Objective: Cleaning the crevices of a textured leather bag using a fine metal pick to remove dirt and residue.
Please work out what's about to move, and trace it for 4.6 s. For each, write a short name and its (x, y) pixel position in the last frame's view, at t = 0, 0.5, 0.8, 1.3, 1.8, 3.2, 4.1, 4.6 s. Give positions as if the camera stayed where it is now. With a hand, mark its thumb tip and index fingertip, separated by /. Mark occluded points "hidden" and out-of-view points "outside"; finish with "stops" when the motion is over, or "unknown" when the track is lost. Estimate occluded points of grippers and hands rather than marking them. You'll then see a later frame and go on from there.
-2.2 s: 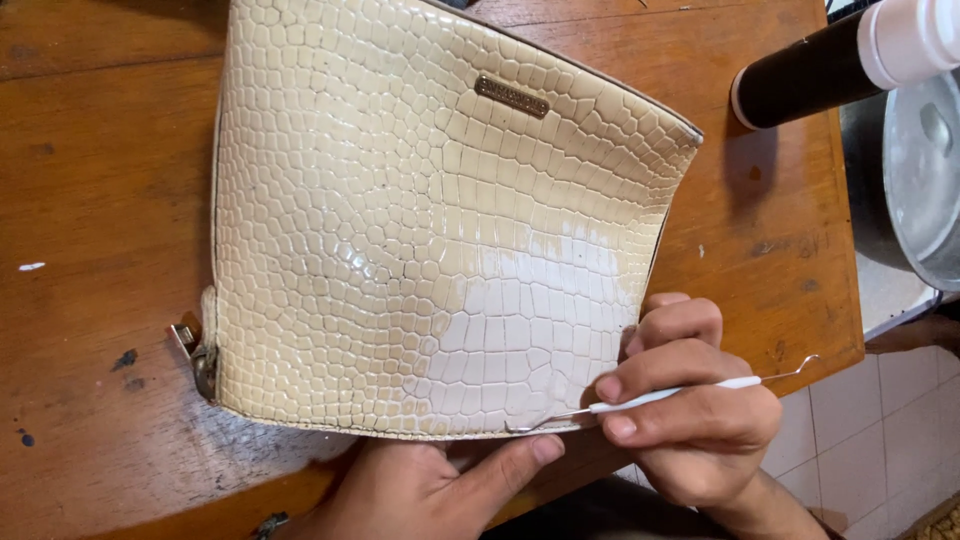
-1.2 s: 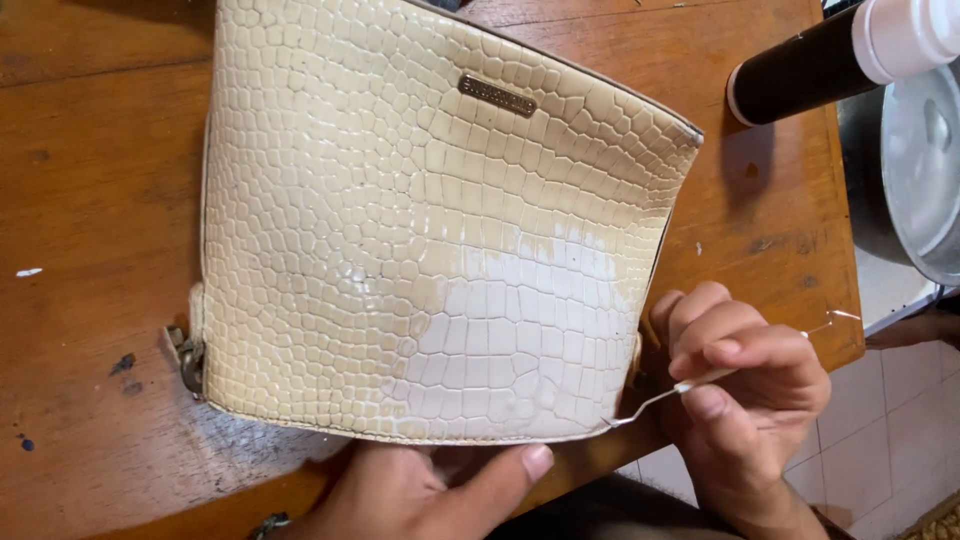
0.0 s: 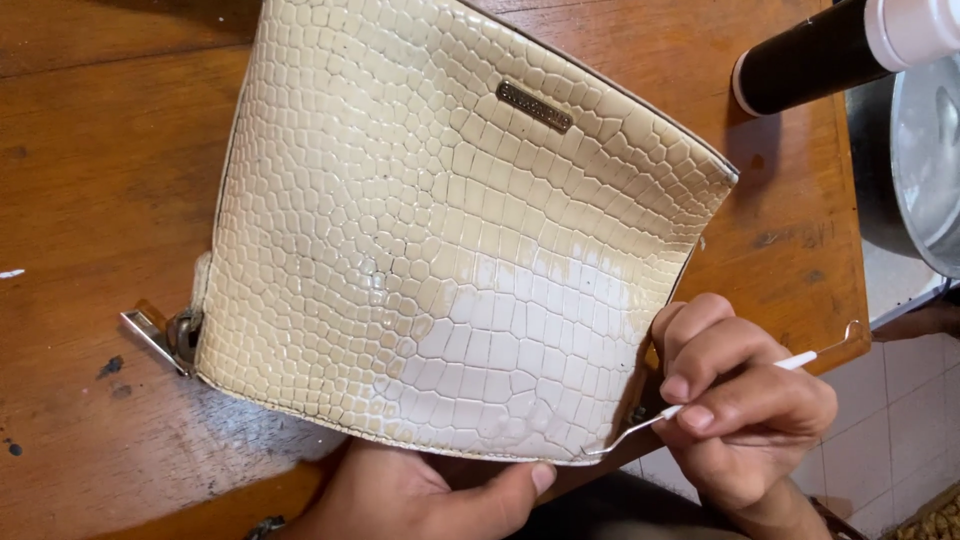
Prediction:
cream crocodile-textured leather bag: (442, 240) (435, 242) (435, 240) (437, 240) (435, 240) (432, 236) (432, 236) (408, 240)
metal pick with white handle: (732, 387) (721, 379) (719, 376) (719, 375) (718, 375) (697, 379) stops
left hand: (542, 469)/(551, 393) (540, 467)/(563, 415) (540, 460)/(563, 412) (534, 462)/(562, 404) (533, 462)/(561, 395) (536, 465)/(560, 398) (533, 466)/(561, 404) (526, 469)/(538, 385)
right hand: (675, 427)/(691, 425) (649, 426)/(664, 430) (640, 422)/(656, 427) (641, 421)/(653, 424) (640, 421)/(656, 425) (631, 411)/(638, 407) (627, 411)/(638, 408) (643, 408)/(657, 397)

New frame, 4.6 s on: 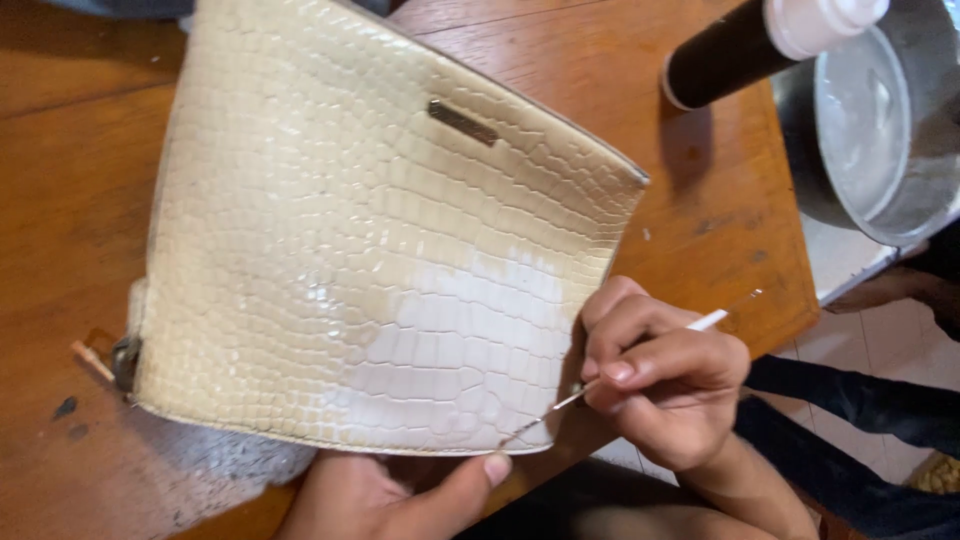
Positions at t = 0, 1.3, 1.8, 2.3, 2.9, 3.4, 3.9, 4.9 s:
cream crocodile-textured leather bag: (375, 245) (419, 244) stops
metal pick with white handle: (642, 361) (684, 351) (678, 353) stops
left hand: (498, 458)/(506, 379) (511, 476)/(527, 404) (508, 479)/(523, 402) (510, 478)/(529, 407) (510, 476)/(519, 406) (509, 472)/(519, 403) stops
right hand: (602, 391)/(613, 380) (609, 399)/(632, 407) (600, 406)/(623, 408) stops

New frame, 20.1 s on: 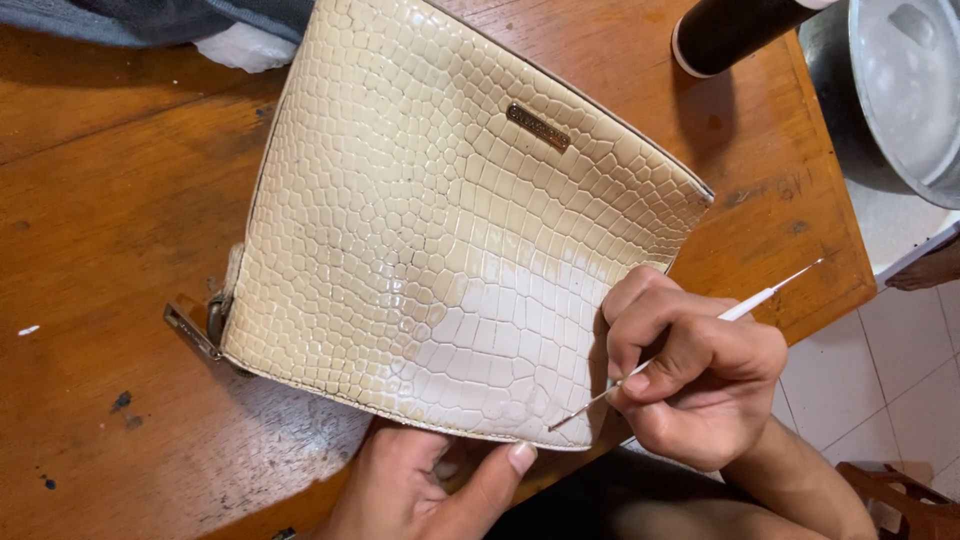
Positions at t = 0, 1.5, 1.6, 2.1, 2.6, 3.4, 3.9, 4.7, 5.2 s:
left hand: (523, 454)/(537, 391) (522, 453)/(531, 385) (522, 453)/(534, 386) (520, 450)/(533, 389) (523, 449)/(524, 379) (521, 448)/(520, 372) (521, 447)/(525, 376) (526, 446)/(536, 378) (523, 446)/(535, 377)

